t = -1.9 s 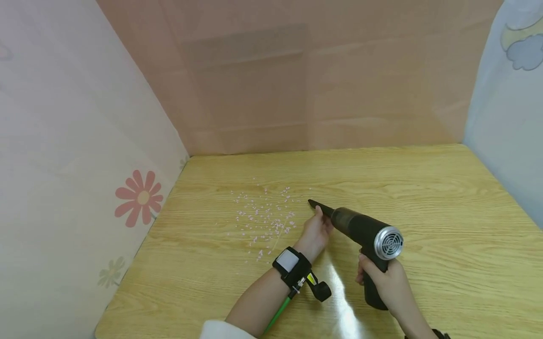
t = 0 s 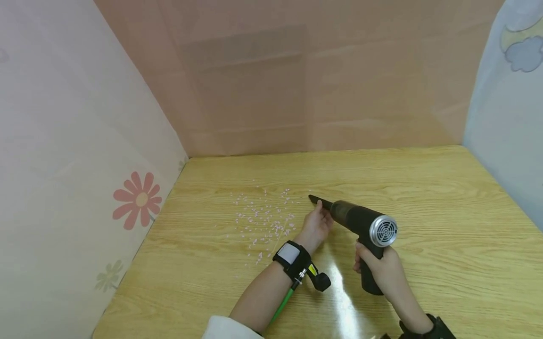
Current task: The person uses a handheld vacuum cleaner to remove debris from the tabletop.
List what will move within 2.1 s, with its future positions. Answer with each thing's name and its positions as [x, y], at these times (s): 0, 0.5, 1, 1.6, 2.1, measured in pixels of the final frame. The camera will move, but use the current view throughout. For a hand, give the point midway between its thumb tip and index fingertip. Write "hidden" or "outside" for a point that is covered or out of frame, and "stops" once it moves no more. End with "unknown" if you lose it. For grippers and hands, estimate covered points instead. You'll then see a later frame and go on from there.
black handheld vacuum cleaner: [363, 223] [359, 214] [355, 214] [352, 218] [352, 222]
left hand: [328, 203] [331, 196] [327, 196] [321, 201] [317, 206]
right hand: [364, 247] [359, 240] [355, 238] [353, 248] [352, 251]

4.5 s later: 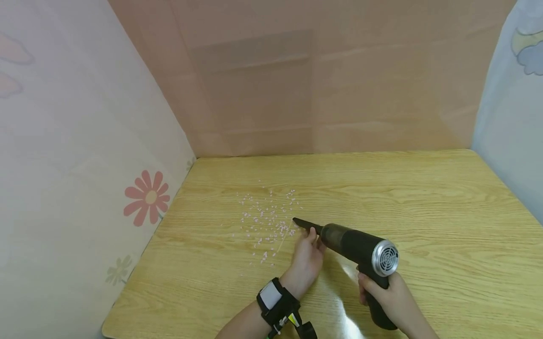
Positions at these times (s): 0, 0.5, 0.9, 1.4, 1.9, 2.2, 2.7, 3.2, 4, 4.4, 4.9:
black handheld vacuum cleaner: [361, 248] [364, 251] [363, 254] [363, 258] [362, 258] [362, 260] [360, 262] [360, 261] [359, 253] [354, 246] [348, 243]
left hand: [318, 227] [321, 231] [320, 235] [318, 238] [318, 239] [317, 239] [317, 241] [316, 241] [318, 231] [317, 227] [314, 225]
right hand: [365, 277] [369, 282] [368, 286] [368, 288] [368, 290] [369, 293] [368, 293] [367, 294] [363, 285] [359, 278] [355, 274]

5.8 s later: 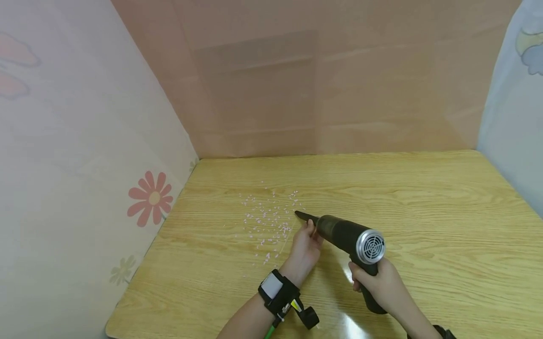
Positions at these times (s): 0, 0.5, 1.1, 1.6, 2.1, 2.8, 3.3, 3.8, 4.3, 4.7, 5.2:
black handheld vacuum cleaner: [351, 238] [353, 235] [347, 226] [337, 221] [335, 218] [336, 215] [333, 206] [331, 206] [330, 208] stops
left hand: [318, 221] [321, 217] [318, 212] [310, 209] [312, 207] [312, 203] [312, 195] [310, 195] [308, 198] [308, 198] [305, 201]
right hand: [357, 270] [357, 265] [353, 256] [343, 249] [342, 245] [342, 241] [338, 230] [336, 231] [336, 233] [335, 235] [335, 238]

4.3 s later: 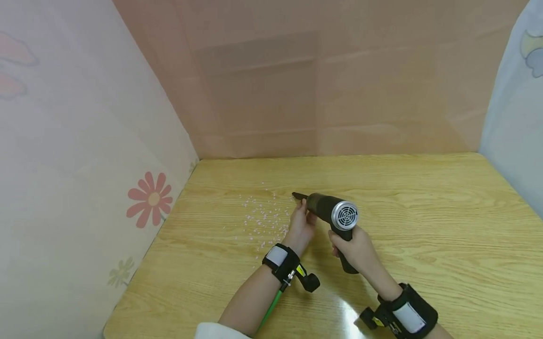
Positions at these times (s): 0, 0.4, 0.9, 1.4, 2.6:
black handheld vacuum cleaner: [332, 211] [331, 213] [329, 214] [331, 216] [321, 206]

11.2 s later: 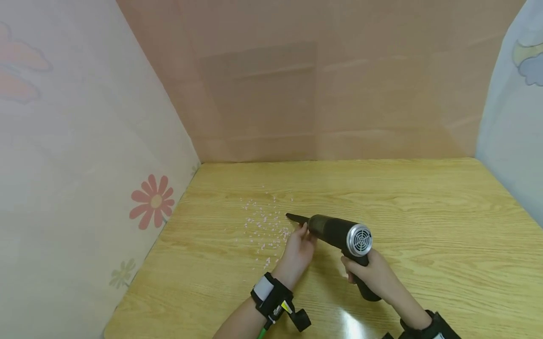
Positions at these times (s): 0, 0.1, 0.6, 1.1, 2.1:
black handheld vacuum cleaner: [341, 234] [340, 234] [339, 238] [348, 249] [348, 243]
left hand: [309, 224] [308, 225] [306, 230] [310, 239] [296, 233]
right hand: [349, 263] [349, 264] [348, 271] [360, 282] [354, 272]

